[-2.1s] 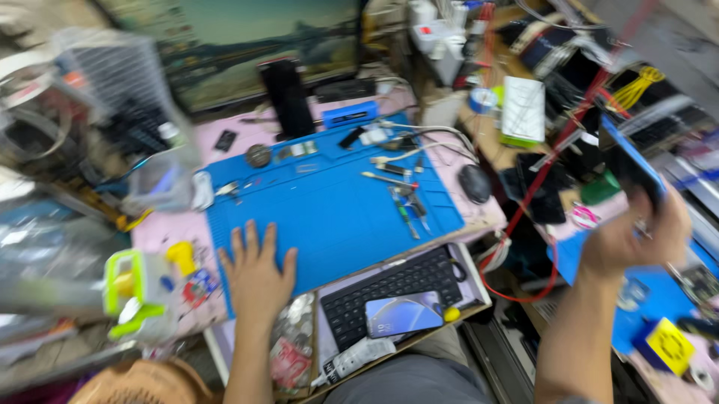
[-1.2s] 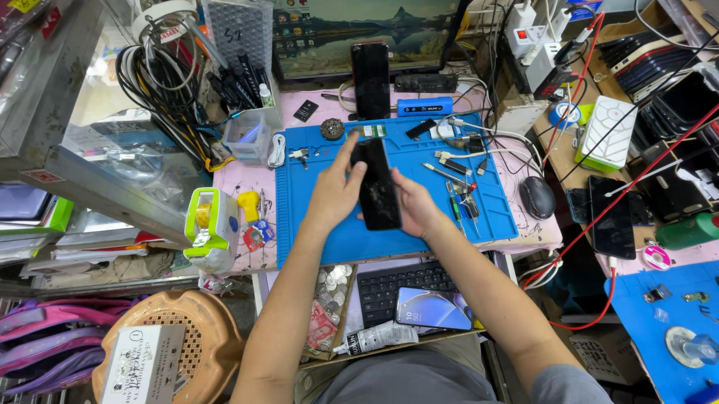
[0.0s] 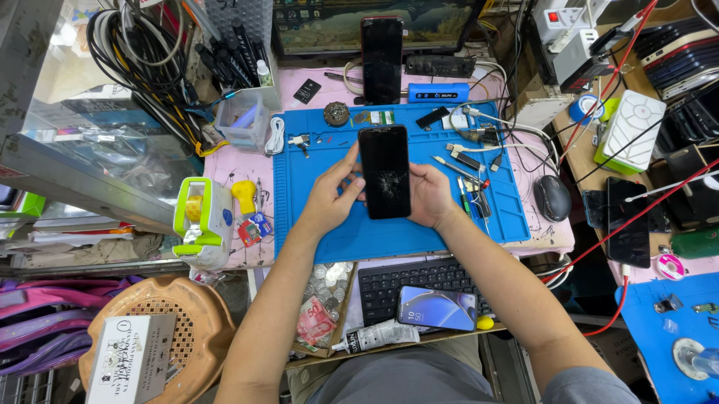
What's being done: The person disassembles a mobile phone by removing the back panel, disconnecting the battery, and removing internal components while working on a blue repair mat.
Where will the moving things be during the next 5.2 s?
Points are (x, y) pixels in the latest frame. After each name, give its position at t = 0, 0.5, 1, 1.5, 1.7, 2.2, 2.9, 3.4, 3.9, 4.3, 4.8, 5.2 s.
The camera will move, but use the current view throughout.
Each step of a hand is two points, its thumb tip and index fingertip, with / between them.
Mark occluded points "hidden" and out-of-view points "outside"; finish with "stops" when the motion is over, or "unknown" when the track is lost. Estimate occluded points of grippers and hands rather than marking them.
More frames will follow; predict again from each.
black phone with cracked screen: (385, 172) (372, 178) (371, 178) (371, 182) (372, 183) (372, 182) (374, 181) (372, 182) (371, 182) (367, 184) (366, 181) (374, 181)
black cable with multi-tip connector: hidden hidden hidden hidden hidden hidden hidden hidden (516, 382) outside (439, 263) (429, 370)
white charging cable: hidden hidden hidden hidden hidden hidden hidden (525, 339) (509, 368) (538, 364) (438, 205) (427, 257)
left hand: (361, 183)/(358, 140) (370, 190)/(347, 139) (371, 185)/(350, 146) (370, 188)/(349, 149) (372, 188)/(349, 149) (372, 186)/(351, 148) (373, 186)/(353, 147) (371, 186)/(350, 148) (369, 188)/(350, 147) (366, 190)/(347, 147) (362, 189)/(340, 146) (371, 195)/(355, 142)
right hand: (410, 163)/(370, 162) (397, 172)/(380, 167) (542, 297)/(534, 288) (545, 316)/(548, 311) (553, 349)/(552, 349) (518, 282)/(504, 268) (512, 320)/(511, 312) (509, 336)/(508, 331) (500, 370)/(500, 374) (549, 317)/(529, 302) (479, 239)/(477, 226) (435, 372)/(424, 377)

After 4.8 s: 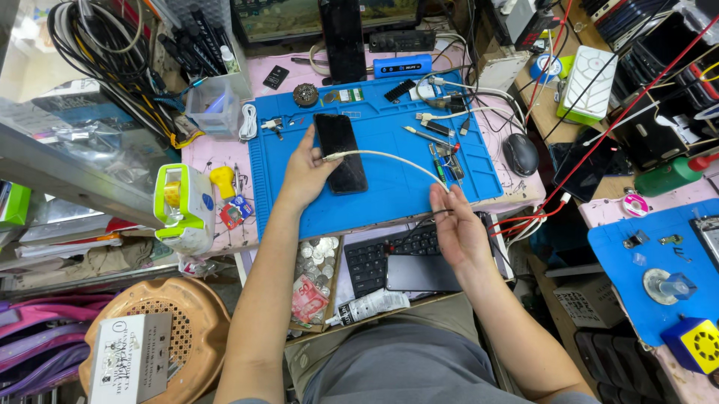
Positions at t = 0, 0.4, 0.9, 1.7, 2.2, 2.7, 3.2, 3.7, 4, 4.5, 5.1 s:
black phone with cracked screen: (340, 154) (347, 152) (355, 161) (330, 135) (331, 140) (332, 143) (335, 143) stops
black cable with multi-tip connector: (418, 223) (415, 317) (411, 272) (406, 204) (393, 221) (406, 230) (395, 241) (399, 249) (376, 245) (378, 239) (379, 238)
white charging cable: (407, 163) (401, 213) (402, 253) (373, 310) stops
left hand: (337, 161)/(311, 123) (346, 165)/(325, 117) (351, 178)/(344, 127) (322, 133)/(291, 118) (324, 137)/(296, 121) (323, 138)/(301, 121) (328, 140)/(302, 118) (330, 143)/(301, 120) (334, 146)/(298, 115) (338, 150)/(298, 117) (339, 151)/(295, 120)
right hand: (452, 195)/(449, 185) (420, 317)/(411, 324) (431, 245)/(418, 238) (376, 176)/(377, 174) (363, 185)/(363, 184) (360, 196)/(358, 191) (373, 189)/(372, 170) (379, 194)/(380, 185) (365, 186)/(366, 187) (367, 181)/(367, 174) (368, 181)/(369, 171)

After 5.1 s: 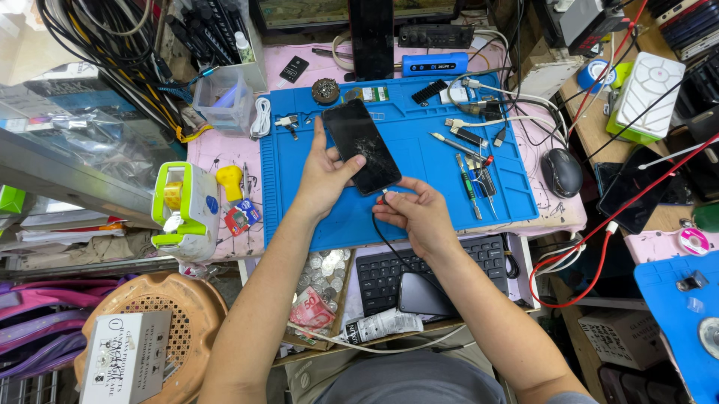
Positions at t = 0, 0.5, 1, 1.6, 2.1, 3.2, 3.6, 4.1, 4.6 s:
black phone with cracked screen: (362, 147) (361, 146) (361, 144) (364, 147) (381, 160) (384, 162) (386, 161) stops
black cable with multi-tip connector: (398, 256) (397, 248) (397, 245) (397, 250) (389, 261) (383, 253) stops
left hand: (361, 159)/(315, 120) (360, 156)/(315, 120) (361, 157)/(313, 119) (365, 160)/(321, 118) (374, 172)/(349, 121) (355, 127)/(361, 116) (358, 128)/(363, 116) (364, 136)/(362, 111) (367, 138)/(363, 108)
right hand: (391, 194)/(393, 182) (394, 190)/(397, 180) (393, 189)/(398, 177) (390, 191)/(395, 181) (393, 204)/(395, 193) (406, 145)/(397, 130) (407, 144)/(403, 131) (409, 142)/(406, 131) (411, 139)/(408, 131)

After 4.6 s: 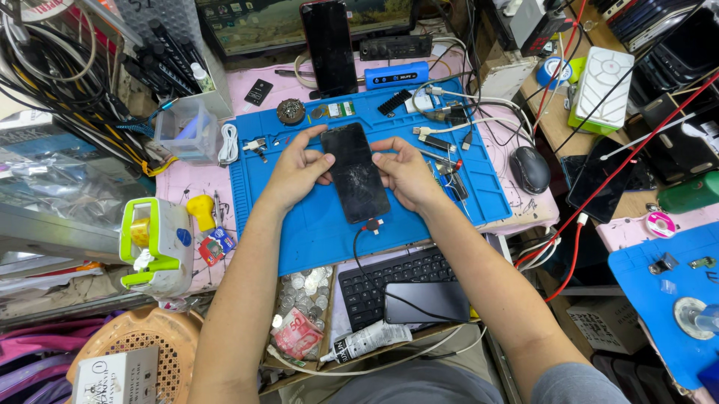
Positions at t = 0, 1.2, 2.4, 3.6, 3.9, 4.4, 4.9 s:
black cable with multi-tip connector: (362, 269) (370, 283) (363, 280) (371, 273) (365, 276) stops
right hand: (376, 155)/(373, 146) (381, 225)/(375, 230) (376, 144)/(376, 147) (382, 233)/(387, 220) (379, 237)/(391, 177) (379, 237)/(382, 187) (380, 237)/(383, 187)

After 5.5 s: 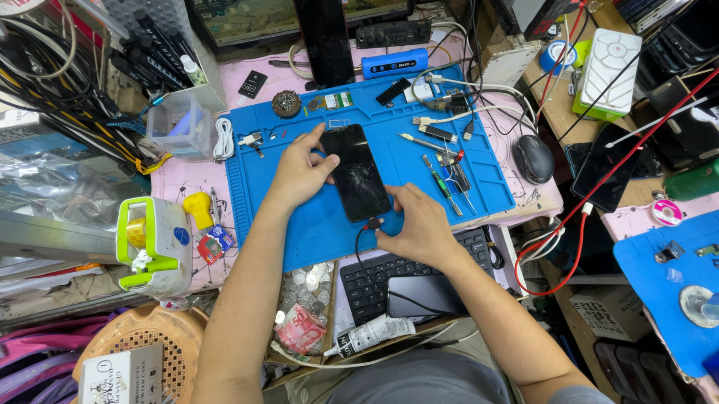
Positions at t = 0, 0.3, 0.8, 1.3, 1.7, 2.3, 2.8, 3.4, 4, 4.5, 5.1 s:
right hand: (380, 234)/(386, 189) (380, 235)/(386, 192) (379, 236)/(386, 192) (377, 234)/(384, 190) (378, 233)/(383, 190) (380, 235)/(390, 203) (380, 235)/(388, 198) stops

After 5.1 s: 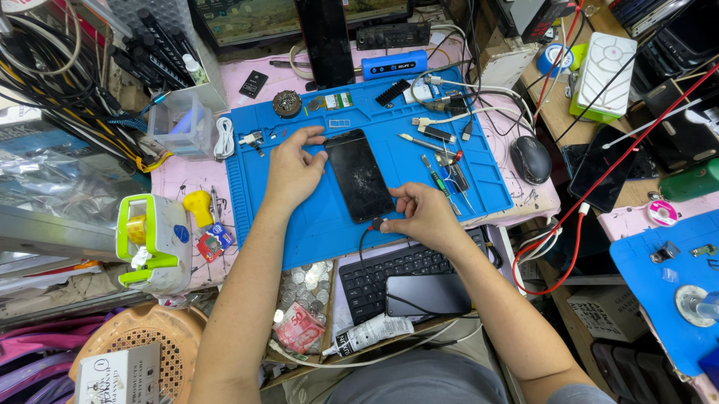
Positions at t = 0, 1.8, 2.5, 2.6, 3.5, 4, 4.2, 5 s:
left hand: (322, 156)/(321, 130) outside (299, 198)/(295, 174) stops

